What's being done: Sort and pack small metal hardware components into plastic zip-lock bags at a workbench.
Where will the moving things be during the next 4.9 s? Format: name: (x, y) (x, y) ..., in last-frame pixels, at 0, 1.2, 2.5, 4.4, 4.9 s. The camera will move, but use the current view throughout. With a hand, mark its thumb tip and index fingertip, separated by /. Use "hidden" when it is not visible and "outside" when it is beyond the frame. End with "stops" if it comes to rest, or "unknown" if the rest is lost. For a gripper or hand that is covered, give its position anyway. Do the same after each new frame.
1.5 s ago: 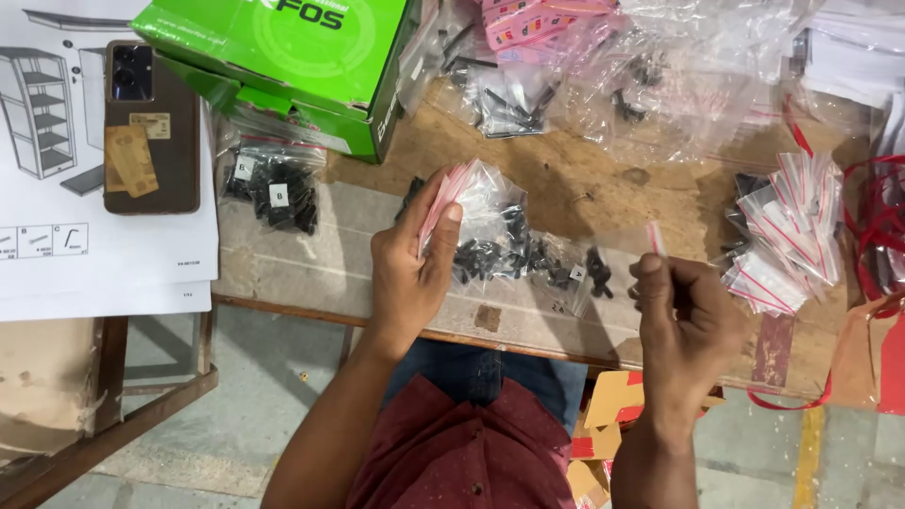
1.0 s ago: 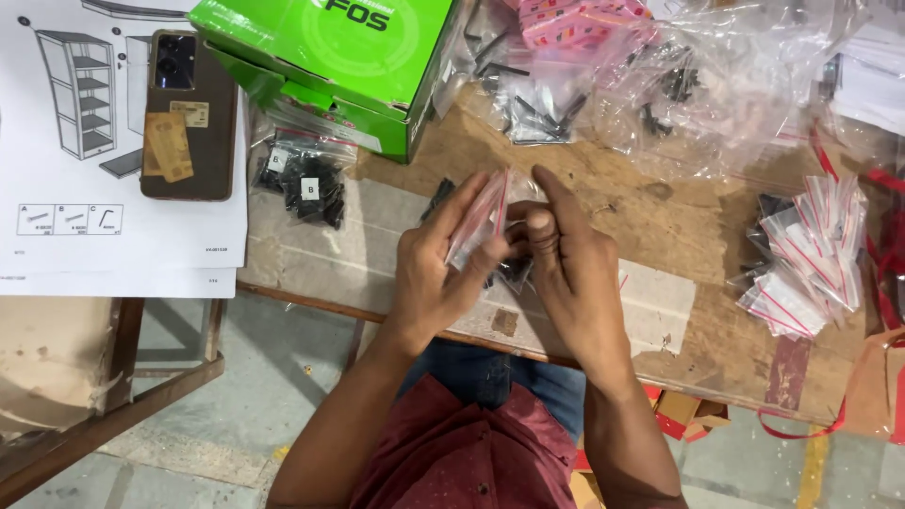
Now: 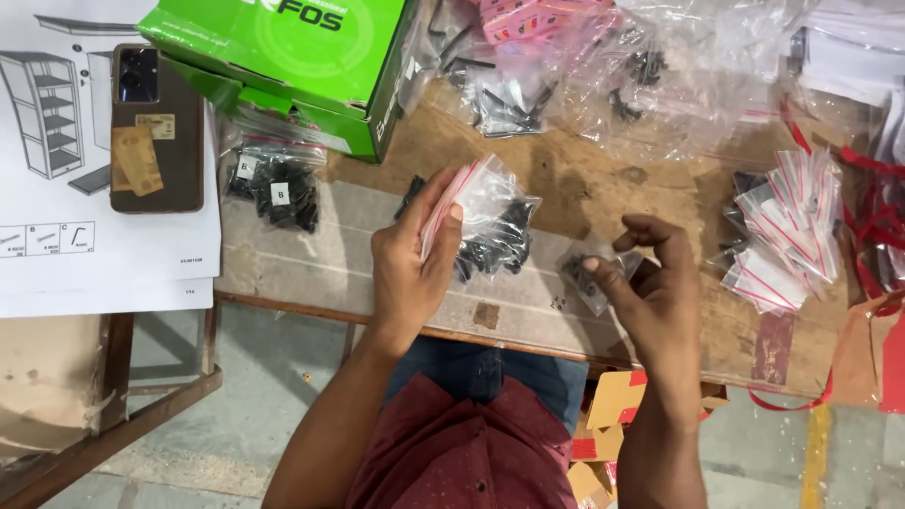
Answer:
bunch of filled zip-lock bags: (481, 219) (560, 262) (568, 268) stops
pink patterned plastic bag: (544, 20) (544, 20) (544, 20) outside outside
left hand: (458, 208)/(449, 168) (614, 277)/(592, 217) (545, 309)/(512, 210) (501, 261)/(501, 201) (497, 257)/(499, 205)
right hand: (591, 264)/(627, 226) (592, 264)/(598, 206) (804, 273)/(821, 253) outside unknown

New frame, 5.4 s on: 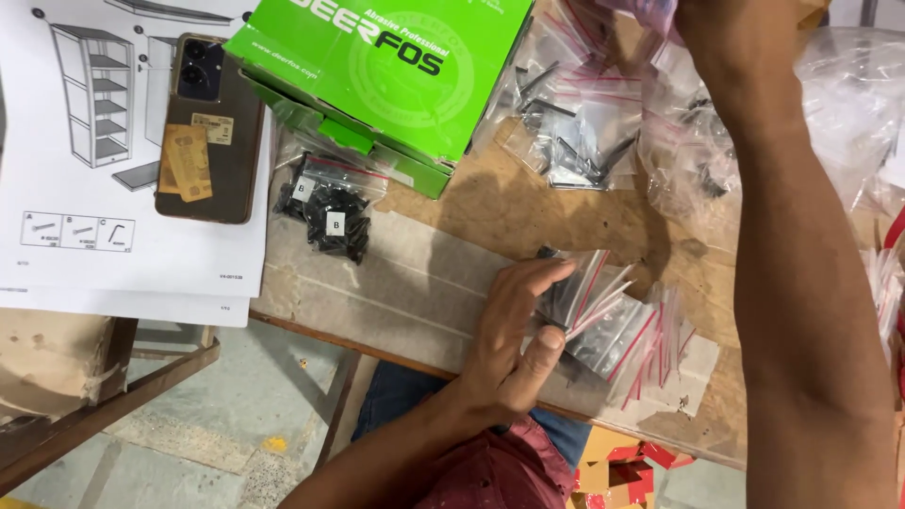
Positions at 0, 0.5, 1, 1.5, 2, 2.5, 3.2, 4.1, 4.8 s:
bunch of filled zip-lock bags: (611, 322) (615, 355) stops
pink patterned plastic bag: (643, 11) (641, 51) stops
small clear zip-lock bag with red stripe: hidden (864, 116) (743, 310) (760, 257) (722, 193) (698, 195) (693, 212) (702, 214) (689, 231)
left hand: (561, 333)/(566, 266) (545, 333)/(550, 267) (726, 316)/(737, 233) (794, 211)/(902, 166) (722, 206)/(718, 180) (697, 207)/(701, 188) (705, 220)/(687, 203) (703, 231)/(698, 226) (669, 239)/(713, 186)
right hand: outside/(698, 3) outside/(865, 105) (780, 322)/(771, 293) (787, 265)/(805, 254) (694, 217)/(707, 215) (687, 212)/(695, 213) (701, 226)/(708, 205) (718, 221)/(724, 200) (699, 224)/(709, 220)

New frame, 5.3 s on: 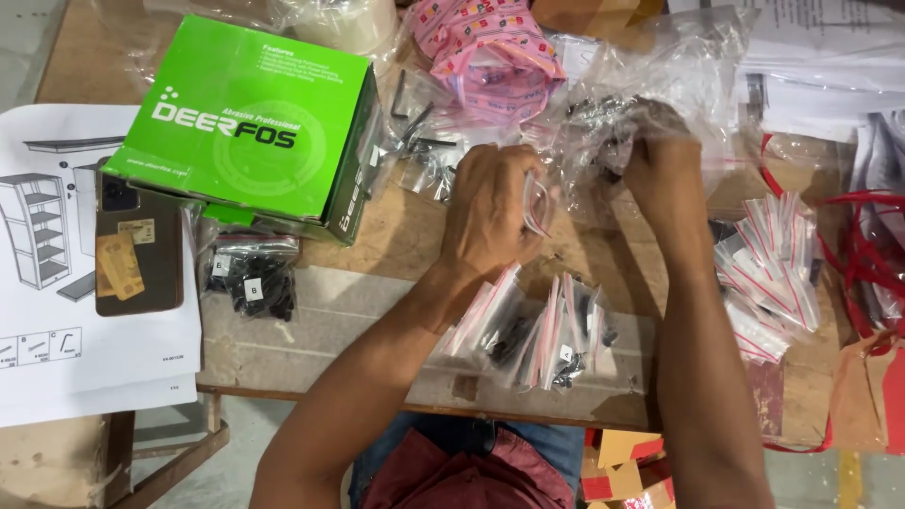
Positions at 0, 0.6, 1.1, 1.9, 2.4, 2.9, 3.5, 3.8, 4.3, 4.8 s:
small clear zip-lock bag with red stripe: (537, 205) (565, 254) (550, 229) (569, 233) (561, 229) (564, 230) (564, 245) (571, 238) (563, 246) (554, 232)
large clear plastic bag: (658, 99) (677, 66) (672, 77) (674, 89) (672, 93) (670, 94) (656, 81) (665, 76) (657, 96) (669, 87)
handful of black screws: hidden hidden hidden hidden hidden hidden (587, 85) (598, 78) (613, 79) (621, 112)
left hand: (549, 193)/(533, 164) (581, 237)/(587, 231) (558, 203)/(568, 190) (573, 213)/(587, 200) (563, 212)/(578, 192) (567, 209)/(580, 193) (580, 235)/(582, 223) (580, 225)/(582, 224) (577, 227)/(582, 213) (574, 211)/(570, 194)
right hand: (643, 148)/(635, 112) (612, 20)/outside (646, 108)/(645, 89) (615, 132)/(603, 98) (630, 106)/(626, 82) (613, 80)/(612, 76) (592, 116)/(594, 80) (595, 109)/(594, 87) (605, 78)/(593, 83) (629, 69)/(613, 65)

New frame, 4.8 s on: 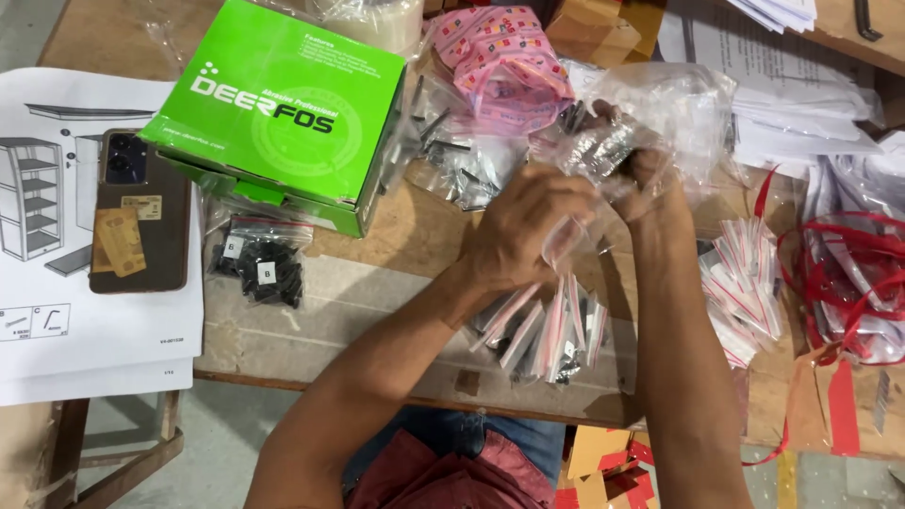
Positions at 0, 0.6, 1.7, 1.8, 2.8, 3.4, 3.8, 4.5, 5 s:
small clear zip-lock bag with red stripe: (564, 240) (546, 229) (536, 213) (534, 212) stops
handful of black screws: (605, 148) (631, 214) hidden hidden (576, 174) (577, 185) (568, 185) hidden hidden
left hand: (580, 223)/(582, 206) (565, 219)/(559, 199) (552, 216)/(537, 189) (549, 217)/(537, 190) (543, 221)/(530, 184) stops
right hand: (614, 113)/(601, 108) (642, 198)/(631, 201) (560, 173)/(569, 221) (570, 165)/(566, 216) (582, 138)/(539, 156) (571, 157)/(552, 172) (571, 178)/(541, 165) (553, 202)/(517, 175) (563, 173)/(546, 193)

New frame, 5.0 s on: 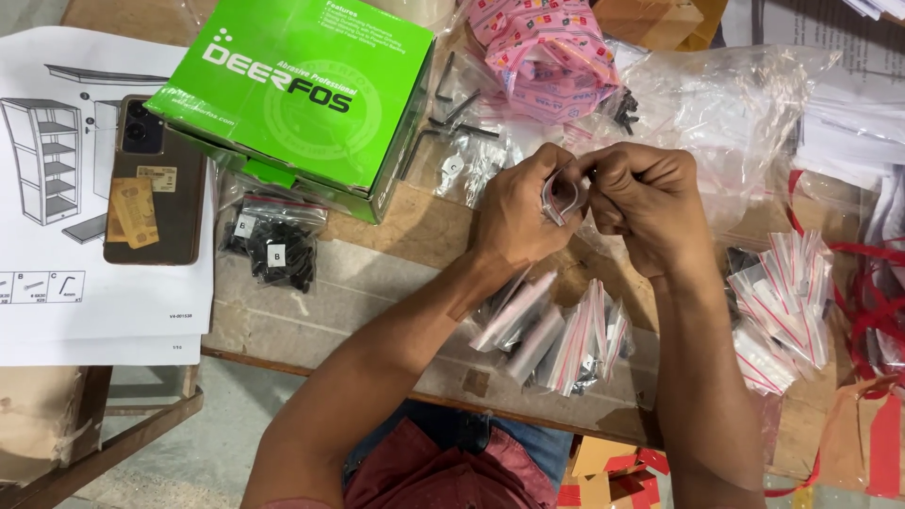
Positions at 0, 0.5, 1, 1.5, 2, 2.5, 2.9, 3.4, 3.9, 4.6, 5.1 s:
handful of black screws: hidden (624, 184) (601, 216) (606, 218) (625, 158) hidden hidden hidden (630, 171) (608, 163) (592, 181)
left hand: (579, 209)/(569, 167) (576, 209)/(568, 171) (586, 214)/(577, 162) (586, 219)/(575, 178) (584, 205)/(568, 178) (579, 215)/(571, 183) (585, 217)/(576, 174) (580, 216)/(570, 185) (590, 216)/(578, 185) (591, 212)/(589, 155) (584, 217)/(569, 194)
right hand: (610, 160)/(587, 180) (626, 141)/(579, 146) (604, 167)/(552, 171) (607, 180)/(547, 143) (640, 138)/(612, 108) (632, 143)/(597, 171) (592, 179)/(566, 152) (603, 177)/(560, 157) (666, 120)/(613, 102) (611, 178)/(598, 113) (605, 195)/(574, 131)

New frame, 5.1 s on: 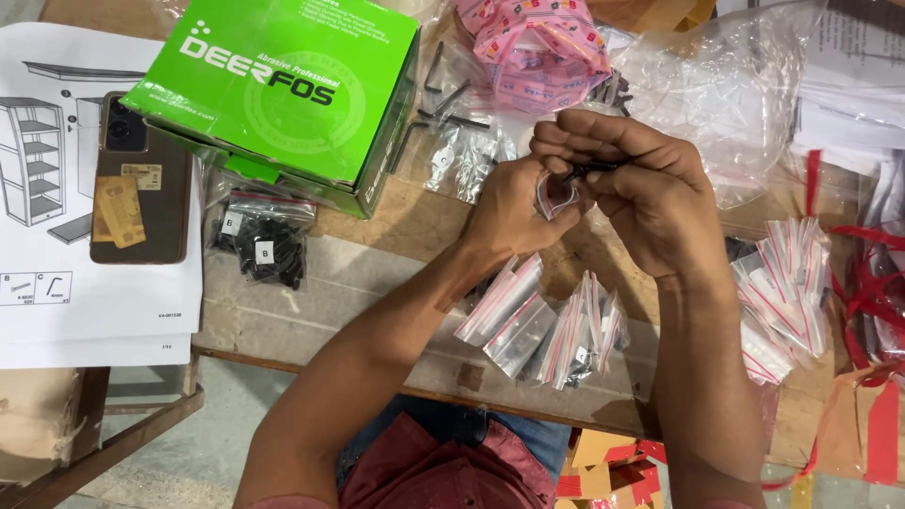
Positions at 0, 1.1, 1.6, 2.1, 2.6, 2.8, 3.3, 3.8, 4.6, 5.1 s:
small clear zip-lock bag with red stripe: (557, 194) (550, 187) (548, 186) (547, 189) (515, 164) (497, 158) (477, 164) (493, 160) (510, 89) (541, 99)
large clear plastic bag: (710, 96) (710, 96) (718, 95) (690, 104) (678, 82) stops
handful of black screws: (588, 170) hidden hidden hidden (523, 195) (501, 190) (489, 189) (499, 184) (508, 122) (532, 131)
left hand: (582, 207)/(567, 184) (583, 195)/(571, 174) (584, 190)/(564, 171) (580, 193)/(564, 173) (544, 168)/(556, 137) (488, 144)/(537, 110) (461, 135)/(525, 47) (470, 134)/(530, 30) (530, 129)/(518, 76) (535, 134)/(517, 93)
right hand: (602, 184)/(568, 118) (667, 268)/(617, 255) (802, 188)/(768, 127) (683, 169)/(656, 134) (636, 135)/(656, 92) (747, 97)/(715, 114) (493, 229)/(515, 129) (561, 220)/(558, 182) (558, 127)/(556, 115) (548, 154)/(557, 134)

